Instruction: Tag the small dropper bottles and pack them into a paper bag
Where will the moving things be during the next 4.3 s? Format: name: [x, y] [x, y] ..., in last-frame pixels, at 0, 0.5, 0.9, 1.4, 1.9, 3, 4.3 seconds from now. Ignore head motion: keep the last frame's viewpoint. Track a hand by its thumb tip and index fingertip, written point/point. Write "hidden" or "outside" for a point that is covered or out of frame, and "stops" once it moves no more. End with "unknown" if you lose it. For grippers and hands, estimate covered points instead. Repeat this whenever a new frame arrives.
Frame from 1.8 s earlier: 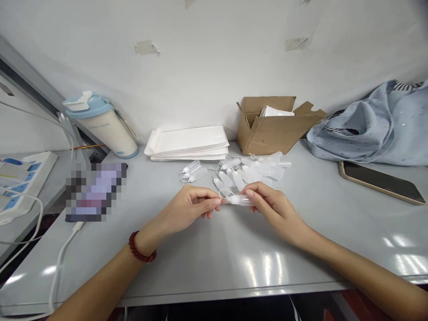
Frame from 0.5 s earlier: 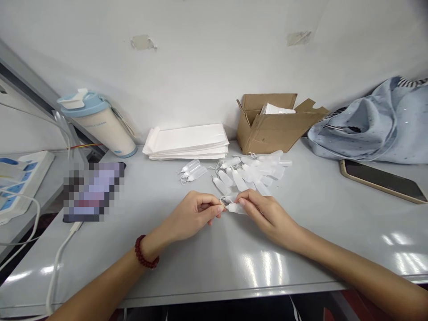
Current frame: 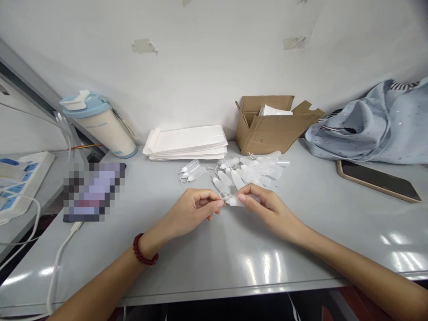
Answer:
small translucent dropper bottle: [237, 202] [236, 205] [238, 201] [236, 206] [212, 170] [201, 174] [201, 174]
small translucent dropper bottle: hidden hidden hidden hidden [235, 198] [240, 199] [241, 207]
left hand: [223, 202]/[223, 212] [225, 206]/[223, 215] [221, 196]/[224, 210] [225, 206]/[222, 218] [198, 178]/[197, 186] [209, 197]/[219, 192] [224, 204]/[225, 215]
right hand: [239, 195]/[238, 204] [238, 198]/[236, 206] [242, 193]/[239, 202] [239, 197]/[236, 205] [235, 206]/[230, 190] [240, 201]/[231, 199] [237, 203]/[236, 212]

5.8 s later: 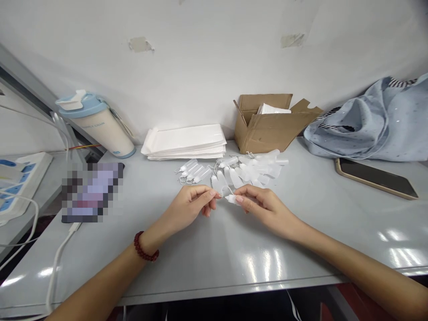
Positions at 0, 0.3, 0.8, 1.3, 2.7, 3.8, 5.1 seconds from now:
small translucent dropper bottle: [236, 200] [235, 202] [235, 204] [234, 205] [235, 204] [208, 178] [212, 178]
small translucent dropper bottle: [215, 184] [215, 184] [215, 184] [215, 184] [215, 184] [215, 184] [234, 192]
left hand: [217, 192]/[218, 207] [222, 198]/[219, 210] [222, 201]/[219, 211] [222, 201]/[219, 212] [225, 203]/[219, 216] [200, 188]/[190, 200] [205, 191]/[196, 203]
right hand: [235, 198]/[233, 204] [234, 200]/[231, 205] [233, 204]/[229, 204] [233, 204]/[228, 205] [234, 203]/[228, 205] [218, 217]/[214, 197] [237, 197]/[231, 197]

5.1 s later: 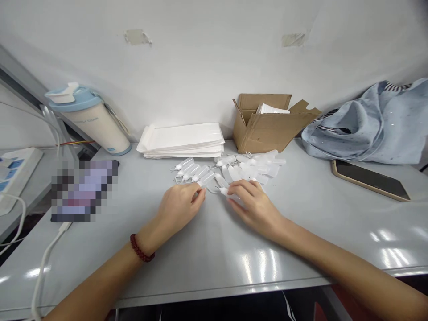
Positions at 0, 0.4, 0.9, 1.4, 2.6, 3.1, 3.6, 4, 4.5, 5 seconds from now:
small translucent dropper bottle: [231, 192] [239, 187] [235, 194] [233, 197] [233, 201] [231, 192] [230, 196] stops
left hand: [202, 190]/[192, 202] [206, 185]/[208, 199] [210, 189]/[215, 200] [211, 191]/[215, 204] [221, 205]/[221, 203] [213, 192]/[213, 200] [214, 196]/[213, 205] [212, 190]/[211, 205] [213, 191]/[208, 205] [215, 195]/[209, 207]
right hand: [233, 197]/[228, 196] [239, 194]/[237, 190] [237, 199]/[233, 195] [236, 202]/[232, 199] [234, 204]/[231, 203] [234, 199]/[228, 188] [235, 201]/[226, 196] [236, 200]/[226, 193] [234, 201]/[225, 194] [234, 203]/[225, 197]

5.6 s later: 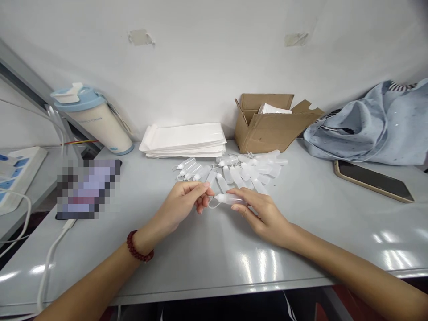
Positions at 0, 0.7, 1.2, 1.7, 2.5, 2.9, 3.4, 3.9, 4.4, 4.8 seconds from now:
small translucent dropper bottle: [211, 178] [211, 178] [211, 178] [204, 194] [209, 200] [209, 200] [209, 200] [209, 200] [209, 200] hidden
small translucent dropper bottle: [230, 199] [209, 175] [204, 174] [209, 177] stops
small translucent dropper bottle: [222, 183] [222, 183] [222, 183] [233, 182] [236, 186] [236, 188] stops
left hand: [211, 183]/[214, 199] [196, 174]/[194, 186] [201, 186]/[193, 199] [200, 183]/[190, 199] [208, 184]/[210, 195] [201, 178]/[208, 190] [204, 178]/[208, 191] [209, 184]/[208, 200] stops
right hand: [235, 205]/[225, 195] [232, 204]/[225, 189] [224, 216]/[219, 193] [242, 191]/[238, 192] [246, 192]/[249, 188] [245, 194]/[242, 184] [247, 194]/[243, 185] [247, 193]/[242, 184] [246, 195]/[242, 186] [246, 196]/[240, 188]

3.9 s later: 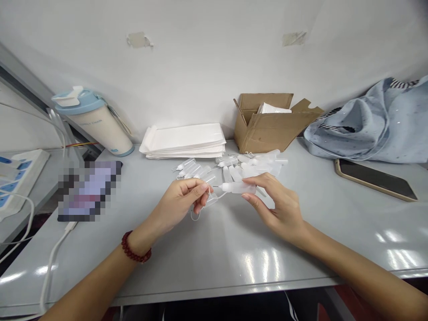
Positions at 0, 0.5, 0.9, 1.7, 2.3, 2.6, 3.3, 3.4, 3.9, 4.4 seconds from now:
small translucent dropper bottle: [237, 187] [236, 189] [235, 190] [233, 195] [231, 197] stops
left hand: [208, 185]/[208, 200] [210, 186]/[208, 202] [210, 187]/[209, 203] [213, 193]/[211, 207] stops
right hand: [247, 194]/[241, 184] [245, 196]/[241, 186] [245, 197]/[239, 188] [242, 200]/[238, 192] [241, 204]/[235, 196] stops

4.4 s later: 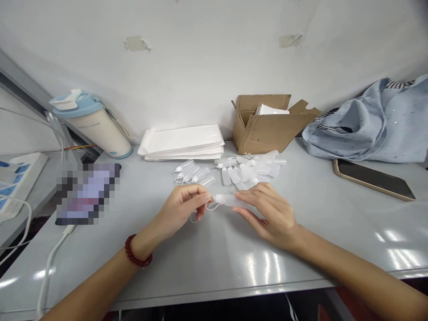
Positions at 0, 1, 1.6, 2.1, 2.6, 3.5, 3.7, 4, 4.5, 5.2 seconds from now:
small translucent dropper bottle: [229, 200] [229, 200] [202, 174] stops
small translucent dropper bottle: hidden hidden hidden hidden [239, 176] [242, 178] [240, 182] [239, 187] [238, 191] [237, 191]
left hand: [210, 194]/[208, 207] [211, 195]/[207, 210] [193, 179]/[192, 188] [212, 205]/[207, 203] [203, 194]/[203, 198] [208, 193]/[207, 194] [210, 193]/[211, 187] [211, 194]/[214, 197] [212, 194]/[216, 199] [212, 195]/[216, 201]
right hand: [238, 207]/[234, 199] [237, 208]/[235, 200] [227, 209]/[225, 179] [224, 208]/[224, 188] [223, 204]/[223, 184] [247, 184]/[246, 176] [246, 188]/[244, 180] [246, 191]/[243, 183] stops

